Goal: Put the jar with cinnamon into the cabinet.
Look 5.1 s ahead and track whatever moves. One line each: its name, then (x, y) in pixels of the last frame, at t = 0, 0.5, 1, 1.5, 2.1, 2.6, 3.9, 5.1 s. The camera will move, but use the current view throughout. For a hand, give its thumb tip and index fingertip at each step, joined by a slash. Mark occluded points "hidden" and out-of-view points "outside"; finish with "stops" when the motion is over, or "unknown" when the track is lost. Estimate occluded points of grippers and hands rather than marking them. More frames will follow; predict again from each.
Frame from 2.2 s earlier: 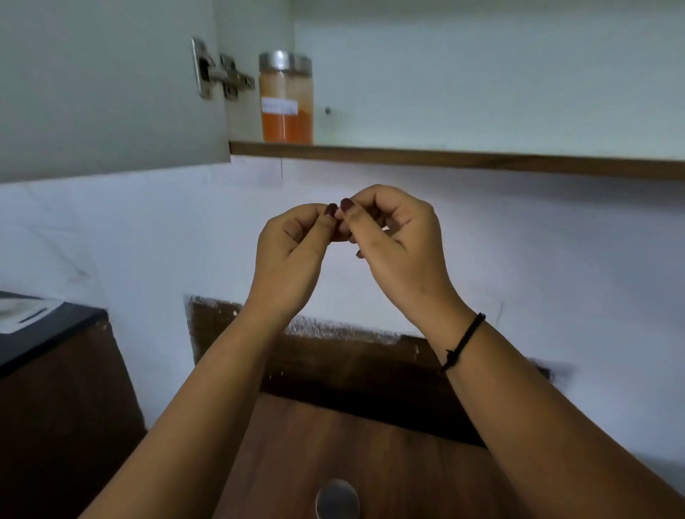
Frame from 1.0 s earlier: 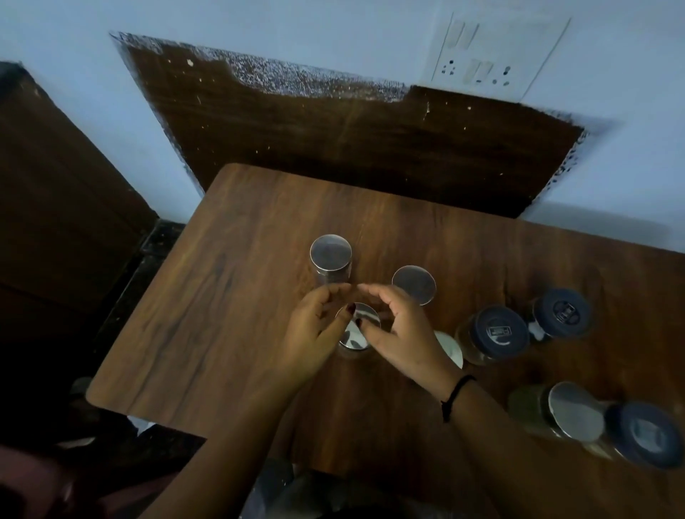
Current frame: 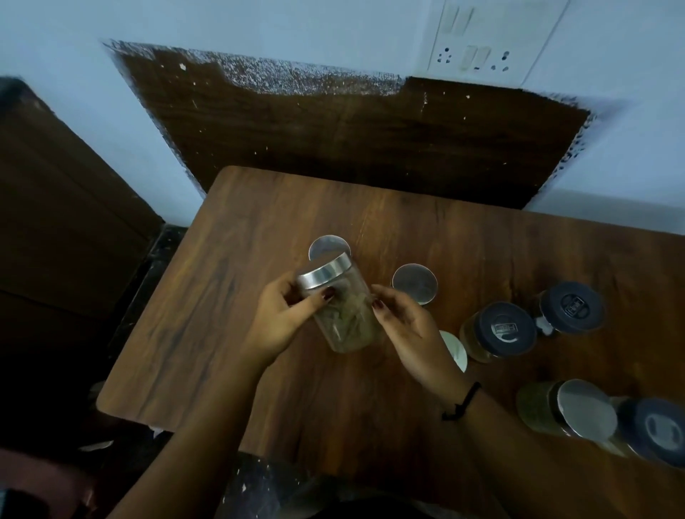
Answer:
cinnamon jar with silver lid: (340, 303) (379, 288) (504, 267) (646, 266) hidden outside hidden hidden
left hand: (334, 290)/(324, 283) (353, 240)/(360, 235) (360, 208)/(438, 213) (424, 198)/(472, 192) (627, 251)/(627, 239) (544, 227)/(639, 242) (645, 196)/(665, 198) outside
right hand: (374, 305)/(368, 287) (401, 300)/(380, 261) (508, 282)/(463, 219) (654, 268)/(579, 192) outside outside outside outside

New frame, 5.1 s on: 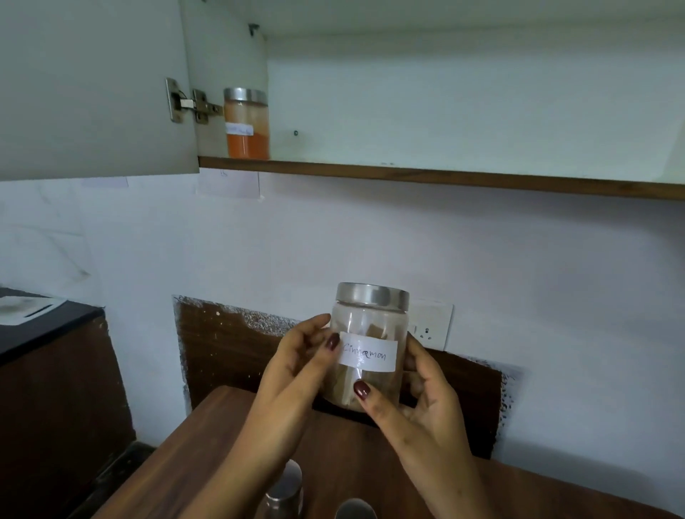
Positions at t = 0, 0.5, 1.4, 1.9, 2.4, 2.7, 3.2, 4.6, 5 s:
cinnamon jar with silver lid: (365, 348) (284, 234) (265, 115) (282, 122) (283, 124) (285, 123) (286, 126) (280, 124) (279, 123)
left hand: (339, 348)/(343, 323) (273, 268)/(268, 237) (255, 140)/(254, 118) (275, 141)/(274, 125) (278, 140)/(267, 138) (284, 138)/(267, 145) (281, 141)/(269, 141) (278, 144)/(261, 139) (284, 141)/(259, 140)
right hand: (356, 401)/(384, 330) (272, 268)/(314, 216) (261, 136)/(277, 109) (280, 141)/(300, 120) (287, 148)/(305, 150) (288, 149)/(307, 149) (294, 145)/(310, 155) (304, 146)/(316, 143) (292, 129)/(316, 147)

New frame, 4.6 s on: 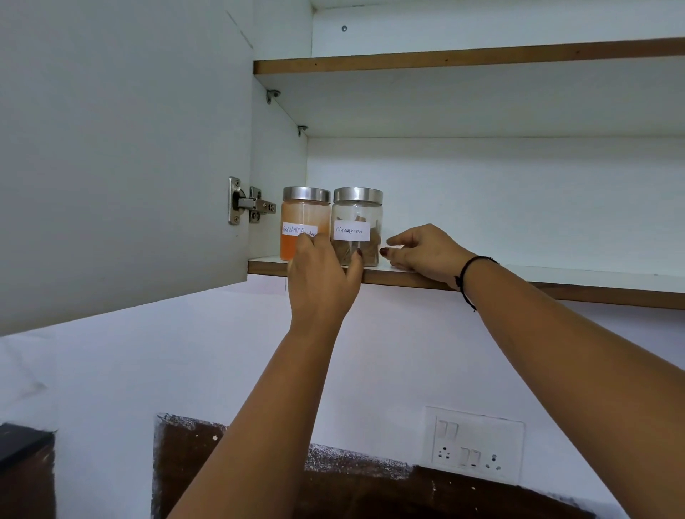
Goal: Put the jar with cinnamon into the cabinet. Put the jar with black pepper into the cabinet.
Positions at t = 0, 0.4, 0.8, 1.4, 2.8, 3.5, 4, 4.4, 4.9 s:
left hand: (353, 248)/(327, 241) (363, 246)/(326, 243) (350, 245)/(332, 241) outside outside outside outside outside outside
right hand: (380, 250)/(385, 245) (374, 233)/(394, 251) (427, 293)/(428, 300) outside outside outside outside outside outside

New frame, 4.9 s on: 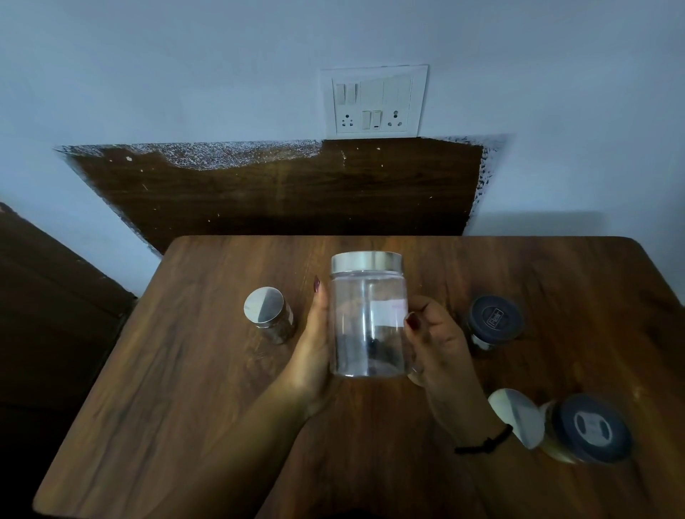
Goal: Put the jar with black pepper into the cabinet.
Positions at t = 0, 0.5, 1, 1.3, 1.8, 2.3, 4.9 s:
black pepper jar with silver lid: (368, 315) (357, 323) (365, 327) (370, 330) (365, 320) (356, 319) (364, 315)
left hand: (316, 291)/(366, 290) (314, 300)/(362, 296) (331, 295)/(377, 292) (330, 294)/(377, 291) (321, 292)/(381, 299) (300, 295)/(364, 294) unknown
right hand: (398, 328)/(393, 312) (394, 327)/(395, 298) (363, 368)/(383, 301) (371, 367)/(389, 306) (388, 357)/(390, 306) (401, 337)/(407, 292) (356, 368)/(388, 273)

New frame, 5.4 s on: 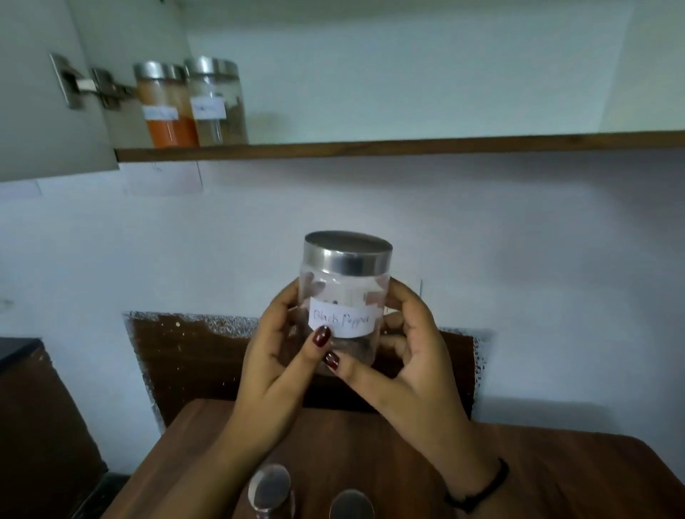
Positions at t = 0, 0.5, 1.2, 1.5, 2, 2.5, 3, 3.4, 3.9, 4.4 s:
black pepper jar with silver lid: (342, 303) (300, 155) (263, 77) (262, 95) (262, 98) (258, 98) (256, 100) (259, 100) (256, 100) (254, 98)
right hand: (331, 359)/(377, 277) (288, 195)/(331, 119) (260, 105)/(287, 58) (261, 120)/(280, 81) (261, 120)/(292, 100) (268, 124)/(297, 124) (269, 126)/(293, 125) (261, 118)/(295, 97) (257, 125)/(288, 100) (266, 120)/(282, 129)

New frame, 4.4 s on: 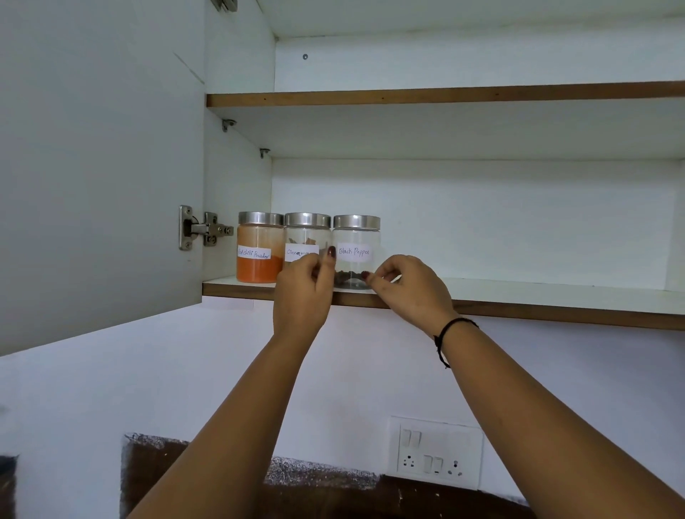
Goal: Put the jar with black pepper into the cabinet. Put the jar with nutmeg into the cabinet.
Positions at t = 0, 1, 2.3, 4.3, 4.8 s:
left hand: (330, 252)/(333, 275) (336, 516)/outside outside outside outside
right hand: (364, 272)/(375, 280) outside outside outside outside

